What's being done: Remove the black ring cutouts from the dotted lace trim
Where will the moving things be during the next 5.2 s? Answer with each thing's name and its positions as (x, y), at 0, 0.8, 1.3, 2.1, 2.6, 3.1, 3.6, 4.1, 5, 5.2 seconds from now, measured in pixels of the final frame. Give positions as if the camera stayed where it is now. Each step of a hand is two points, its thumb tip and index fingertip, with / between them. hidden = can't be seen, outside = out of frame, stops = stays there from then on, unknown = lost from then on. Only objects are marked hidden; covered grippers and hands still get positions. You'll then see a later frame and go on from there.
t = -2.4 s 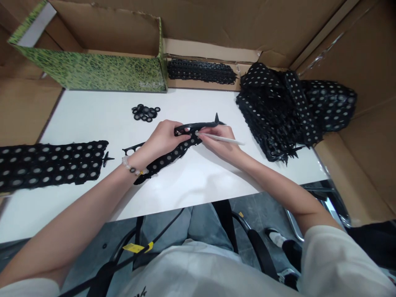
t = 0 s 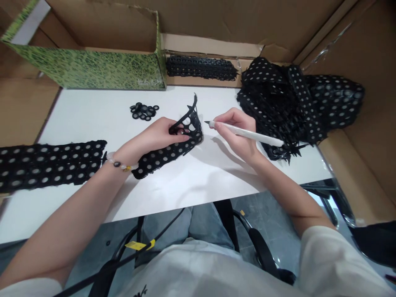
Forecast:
black perforated lace strip: (172, 151) (172, 155) (172, 155) (171, 155) (174, 155) (177, 153) (179, 149) (184, 145) stops
white craft knife: (245, 133) (218, 141) (216, 141) (217, 144) (212, 146) (213, 145) (230, 133) (217, 139) (213, 145) (218, 140)
left hand: (190, 140)/(183, 140) (188, 147)/(179, 148) (190, 150)/(181, 148) (181, 150)/(175, 148) (182, 151)/(171, 149) (186, 149)/(177, 149) (185, 150)/(172, 149) (186, 147)/(176, 149) (190, 146)/(177, 148) (185, 147)/(175, 145)
right hand: (212, 124)/(215, 129) (199, 143)/(201, 145) (198, 144)/(199, 146) (194, 145)/(197, 148) (191, 146)/(195, 150) (192, 144)/(196, 149) (203, 134)/(205, 139) (194, 142)/(198, 146) (194, 142)/(199, 148) (197, 140)/(203, 145)

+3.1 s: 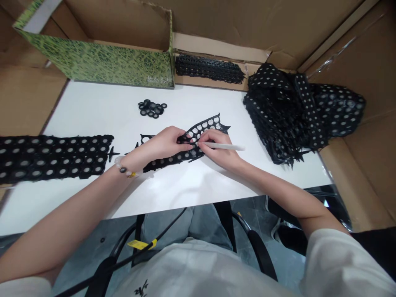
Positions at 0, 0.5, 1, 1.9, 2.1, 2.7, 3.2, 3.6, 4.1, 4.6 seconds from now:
black perforated lace strip: (183, 152) (185, 148) (190, 144) (194, 143) (192, 143) (192, 146) (192, 145) (197, 139) stops
white craft knife: (220, 146) (239, 135) (225, 140) (220, 145) (225, 141) (223, 145) (218, 150) (224, 143) (239, 140) (226, 141)
left hand: (193, 148)/(184, 147) (192, 149)/(178, 148) (193, 146)/(182, 147) (196, 145)/(184, 146) (191, 146)/(181, 144) (187, 151)/(184, 150) (189, 151)/(182, 153) (185, 152)/(175, 144) (191, 148)/(182, 147) (194, 145)/(183, 148)
right hand: (200, 143)/(203, 149) (211, 135)/(214, 139) (202, 141)/(205, 146) (202, 142)/(206, 148) (204, 139)/(210, 145) (199, 147)/(202, 151) (196, 148)/(201, 152) (203, 140)/(207, 145) (208, 137)/(213, 143) (201, 139)/(206, 144)

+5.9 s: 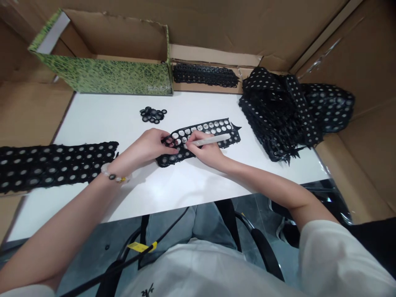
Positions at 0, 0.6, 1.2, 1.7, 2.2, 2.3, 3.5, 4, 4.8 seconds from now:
white craft knife: (207, 140) (203, 143) (206, 144) (207, 143) (205, 143) (204, 144) (212, 141) (210, 145) (226, 121)
left hand: (179, 151)/(171, 148) (181, 152)/(174, 152) (171, 156)/(164, 154) (173, 154)/(165, 155) (176, 152)/(171, 153) (176, 152)/(170, 152) (182, 148)/(175, 147) (182, 147)/(176, 149) (175, 144)/(170, 142)
right hand: (187, 144)/(192, 147) (184, 145)/(188, 149) (182, 148)/(188, 151) (182, 145)/(189, 149) (182, 147)/(188, 150) (181, 147)/(187, 151) (186, 141)/(191, 145) (185, 143)/(190, 147) (215, 112)/(214, 113)

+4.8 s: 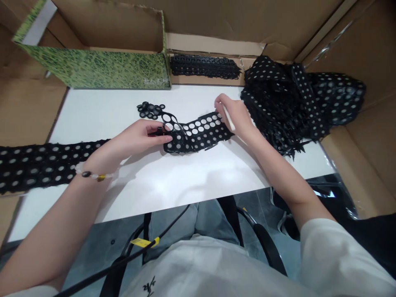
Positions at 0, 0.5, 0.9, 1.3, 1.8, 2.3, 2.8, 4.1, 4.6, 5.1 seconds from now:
black perforated lace strip: (195, 134) (197, 134) (199, 126) (201, 123) (202, 123) (202, 123) (201, 123) (197, 123) (198, 123) (193, 126)
white craft knife: (227, 116) (227, 118) (238, 105) (210, 132) (206, 134) (203, 139) (200, 139) (207, 135) (204, 137) (209, 136)
left hand: (175, 140)/(170, 139) (175, 137)/(170, 137) (177, 136)/(172, 138) (177, 135)/(174, 136) (178, 138)/(171, 140) (176, 143)/(158, 148) (179, 143)/(168, 147) (179, 141)/(161, 143) (179, 143)/(167, 146) (177, 143)/(166, 142)
right hand: (216, 106)/(215, 107) (223, 114)/(231, 109) (222, 93)/(224, 97) (188, 127)/(178, 129) (183, 136)/(185, 134) (181, 141)/(185, 140) (181, 140)/(183, 142) (185, 136)/(188, 137) (186, 138)/(187, 139) (189, 141)/(191, 140)

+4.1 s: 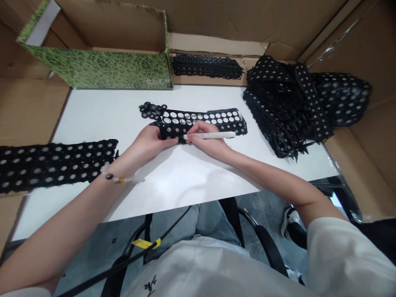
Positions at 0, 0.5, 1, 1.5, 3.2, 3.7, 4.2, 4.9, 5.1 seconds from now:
black perforated lace strip: (199, 123) (200, 123) (195, 126) (196, 124) (192, 123) (192, 123) (190, 126) (188, 130) (188, 131)
left hand: (181, 142)/(163, 143) (181, 143)/(168, 146) (178, 144)/(168, 142) (182, 142)/(172, 139) (180, 140)/(171, 135) (181, 141)/(173, 134) unknown

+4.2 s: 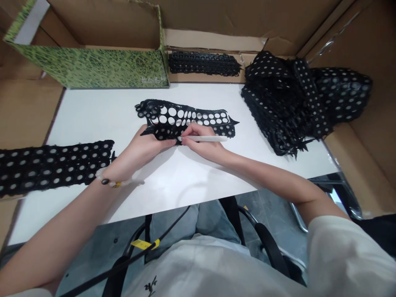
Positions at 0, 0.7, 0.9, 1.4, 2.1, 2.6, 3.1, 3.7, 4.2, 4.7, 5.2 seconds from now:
black perforated lace strip: (188, 126) (186, 130) (185, 130) (186, 130) (188, 130) (186, 130) (184, 129) (179, 131) (176, 132) (176, 134) (177, 139)
white craft knife: (202, 139) (207, 139) (206, 140) (201, 142) (210, 140) (209, 141) (209, 137) (214, 137) (216, 133) (214, 136) (216, 139)
right hand: (183, 139)/(185, 140) (187, 143)/(188, 143) (186, 143)/(187, 143) (181, 142)/(182, 143) (192, 142)/(193, 144) (190, 141)/(192, 142) (188, 141)/(190, 142) (195, 143)/(197, 142) (195, 138)/(199, 137) (197, 140)/(198, 141) (195, 144)/(198, 144)

